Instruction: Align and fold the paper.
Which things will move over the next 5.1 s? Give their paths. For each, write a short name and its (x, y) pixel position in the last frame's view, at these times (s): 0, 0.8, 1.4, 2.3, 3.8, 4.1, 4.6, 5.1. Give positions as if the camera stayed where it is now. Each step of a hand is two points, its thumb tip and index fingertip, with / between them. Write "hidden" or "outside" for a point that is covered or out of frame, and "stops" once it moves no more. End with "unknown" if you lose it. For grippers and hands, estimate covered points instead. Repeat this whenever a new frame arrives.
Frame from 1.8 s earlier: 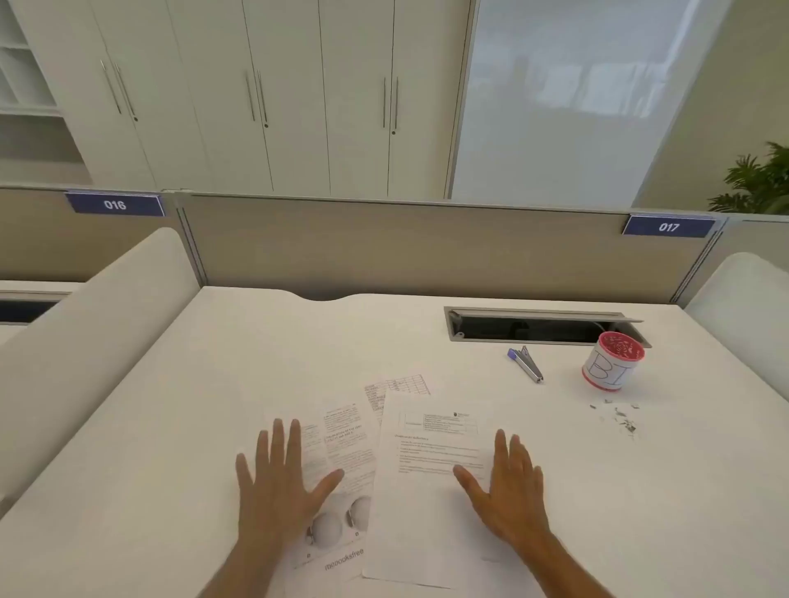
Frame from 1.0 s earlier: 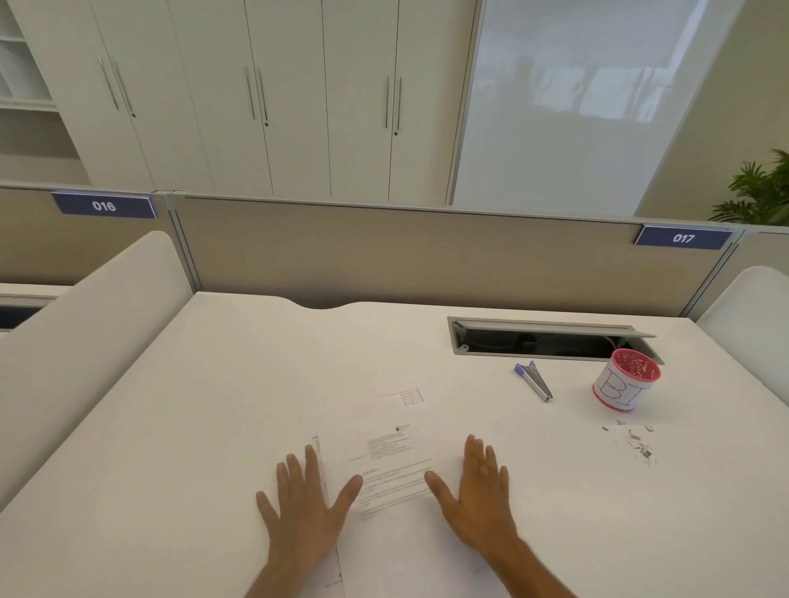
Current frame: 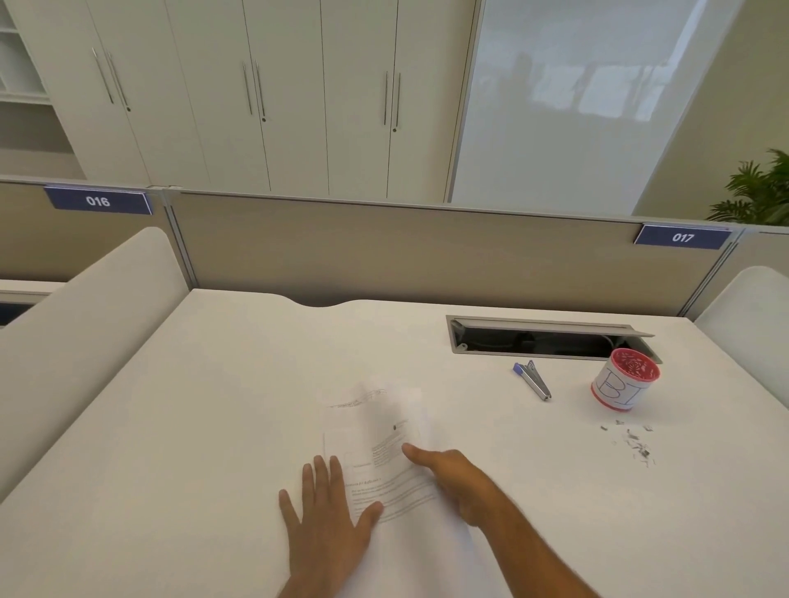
stack of printed white paper sheets: (397, 496) (383, 495) (402, 498) (435, 419) (432, 394) (438, 432) (444, 462) (433, 426)
left hand: (378, 505)/(338, 485) (375, 504)/(339, 487) (372, 501)/(333, 485) (385, 394)/(361, 372) (335, 401)/(327, 385) (349, 448)/(345, 431) (355, 465)/(355, 447) (354, 447)/(346, 438)
right hand: (396, 452)/(403, 471) (415, 422)/(395, 471) (434, 473)/(428, 465) (463, 414)/(487, 381) (493, 442)/(495, 435) (515, 462)/(516, 460) (510, 495)/(508, 482) (529, 454)/(536, 428)

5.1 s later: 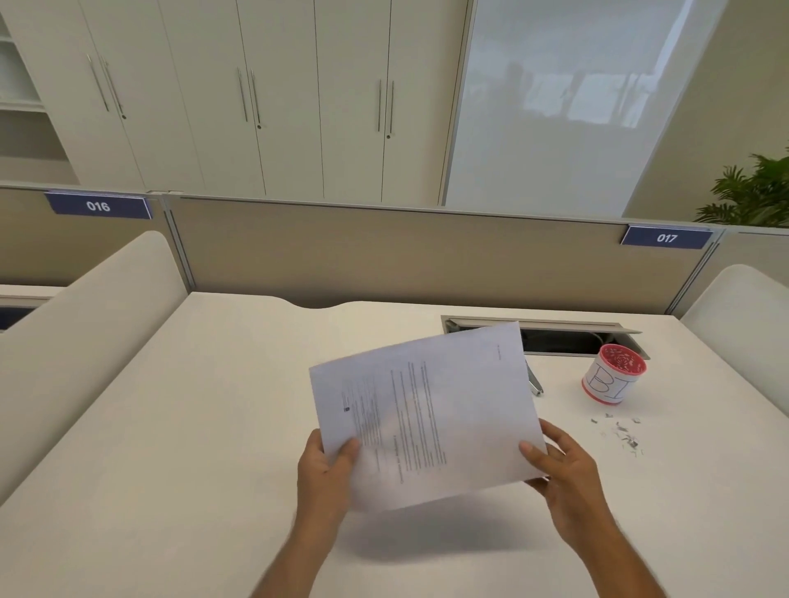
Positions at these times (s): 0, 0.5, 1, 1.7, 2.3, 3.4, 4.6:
stack of printed white paper sheets: (429, 417) (451, 444) (446, 435) (434, 422) (396, 432) (445, 506) (438, 477)
left hand: (353, 439)/(346, 430) (396, 491)/(388, 475) (387, 453)/(387, 444) (378, 452)/(377, 444) (375, 468)/(336, 457) (438, 379)/(433, 414) (413, 382)/(418, 402)
right hand: (520, 441)/(528, 418) (470, 461)/(475, 450) (480, 444)/(482, 433) (473, 491)/(472, 467) (497, 441)/(491, 449) (466, 378)/(460, 386) (445, 373)/(453, 400)

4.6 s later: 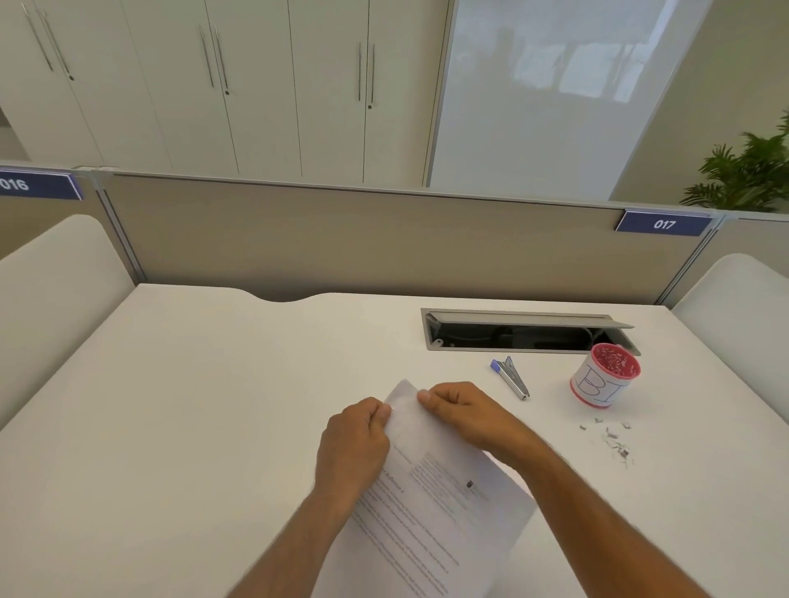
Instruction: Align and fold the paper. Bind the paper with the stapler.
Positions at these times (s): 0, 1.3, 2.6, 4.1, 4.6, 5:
stack of printed white paper sheets: (409, 518) (401, 525) (395, 573) (385, 570) (405, 559) (417, 544)
small blue and silver stapler: (510, 377) (457, 391) (424, 447) (437, 436) (486, 415) (510, 409)
left hand: (382, 402)/(388, 426) (379, 414)/(382, 437) (397, 436)/(396, 447) (387, 424)/(388, 446) (373, 418)/(383, 443) (374, 414)/(385, 431)
right hand: (419, 392)/(429, 422) (448, 381)/(433, 380) (400, 438)/(402, 440) (415, 428)/(405, 408) (471, 389)/(460, 385) (494, 393)/(507, 391)

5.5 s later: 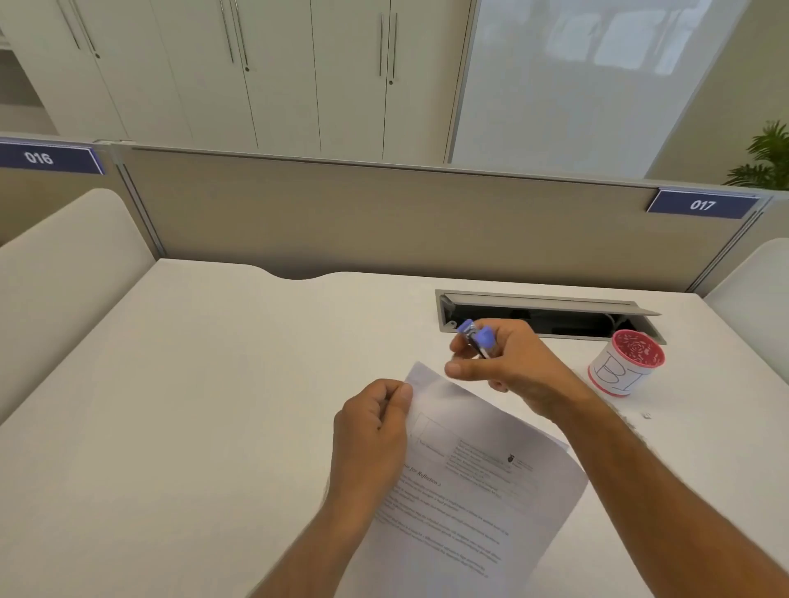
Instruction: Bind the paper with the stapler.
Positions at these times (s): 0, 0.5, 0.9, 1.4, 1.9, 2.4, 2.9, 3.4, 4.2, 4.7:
stack of printed white paper sheets: (441, 512) (442, 534) (434, 544) (409, 546) (404, 550) (402, 557) (396, 564) (391, 564) (393, 566) (397, 561)
small blue and silver stapler: (480, 342) (453, 357) (458, 357) (456, 397) (434, 405) (434, 409) (437, 415) (432, 412) (440, 425) (449, 396)
left hand: (403, 382)/(414, 403) (406, 390)/(419, 413) (406, 393)/(416, 418) (405, 396)/(409, 418) (403, 407)/(411, 414) (403, 413)/(408, 421) (402, 418)/(406, 426) (392, 419)/(403, 427) (401, 410)/(408, 423) (394, 404)/(397, 421)
right hand: (444, 366)/(453, 353) (410, 388)/(430, 370) (418, 379)/(424, 360) (421, 418)/(422, 387) (401, 422)/(403, 400) (397, 426)/(402, 403) (399, 430)/(402, 412) (397, 427)/(400, 408) (401, 449)/(397, 413) (422, 417)/(417, 373)

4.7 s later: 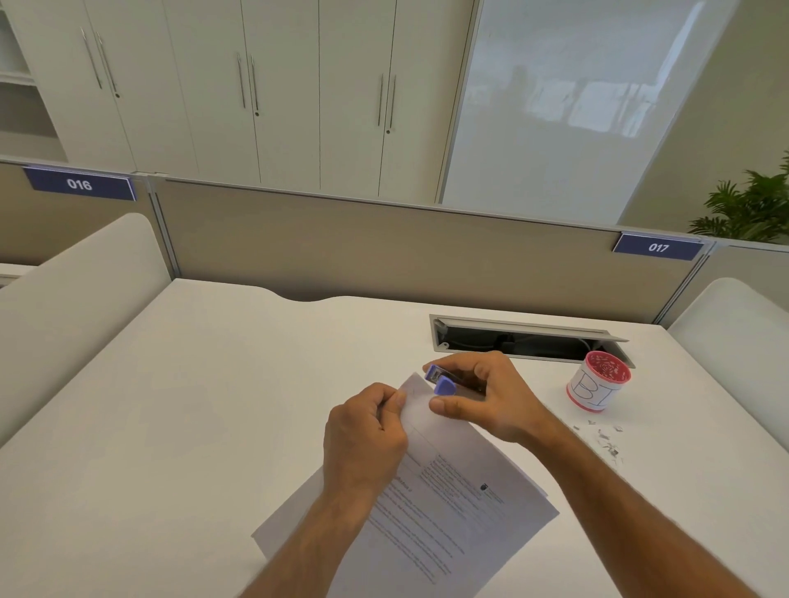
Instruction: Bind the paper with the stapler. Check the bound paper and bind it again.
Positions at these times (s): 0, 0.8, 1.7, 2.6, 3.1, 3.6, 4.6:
stack of printed white paper sheets: (407, 518) (401, 505) (405, 467) (435, 434) (455, 445) (459, 461) (472, 426)
small blue and silver stapler: (449, 383) (516, 389) (502, 384) stops
left hand: (404, 391)/(406, 405) (384, 386)/(393, 406) (382, 368)/(391, 385) (479, 405)/(452, 369) (432, 401)/(427, 385) (412, 412)/(411, 391) (391, 393)/(369, 366)
right hand: (428, 398)/(423, 367) (505, 383)/(510, 380) (502, 367)/(521, 372) (479, 388)/(470, 384) (491, 370)/(496, 344) (534, 334)/(526, 323) (530, 354)/(526, 342)

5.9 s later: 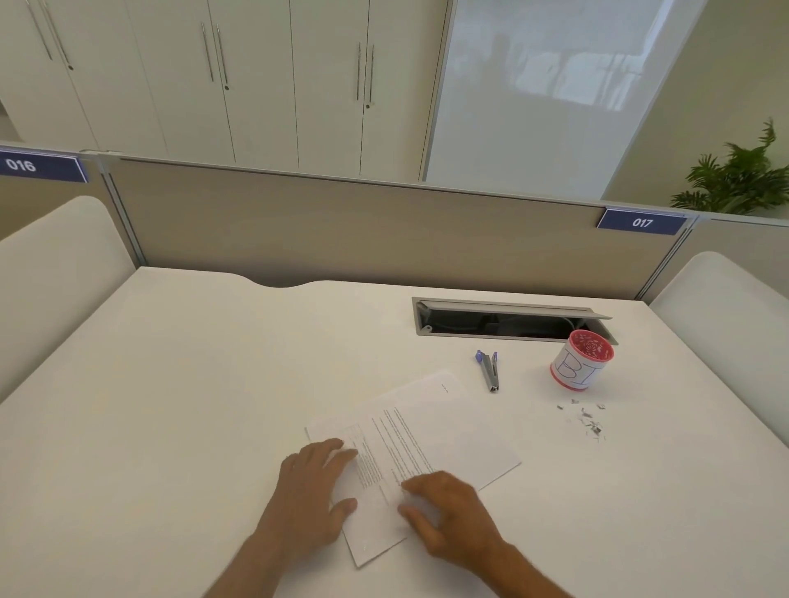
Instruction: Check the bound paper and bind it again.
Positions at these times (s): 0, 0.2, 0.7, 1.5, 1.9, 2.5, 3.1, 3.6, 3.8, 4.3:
small blue and silver stapler: (488, 370) (488, 370) (487, 364) (440, 471) (393, 536) (373, 552) (369, 545) (365, 552) (377, 546) (425, 488)
left hand: (352, 513)/(353, 460) (349, 508)/(364, 463) (350, 507)/(367, 459) (354, 505)/(366, 460) (362, 535)/(370, 455) (362, 556)/(375, 459) stops
right hand: (402, 508)/(404, 486) (452, 422)/(460, 411) (485, 381)/(497, 389) (431, 460)/(424, 457) (390, 546)/(382, 524) (377, 552)/(371, 543) (366, 539)/(364, 525) (369, 553)/(357, 537) (380, 544)/(378, 524) (422, 475)/(421, 467)

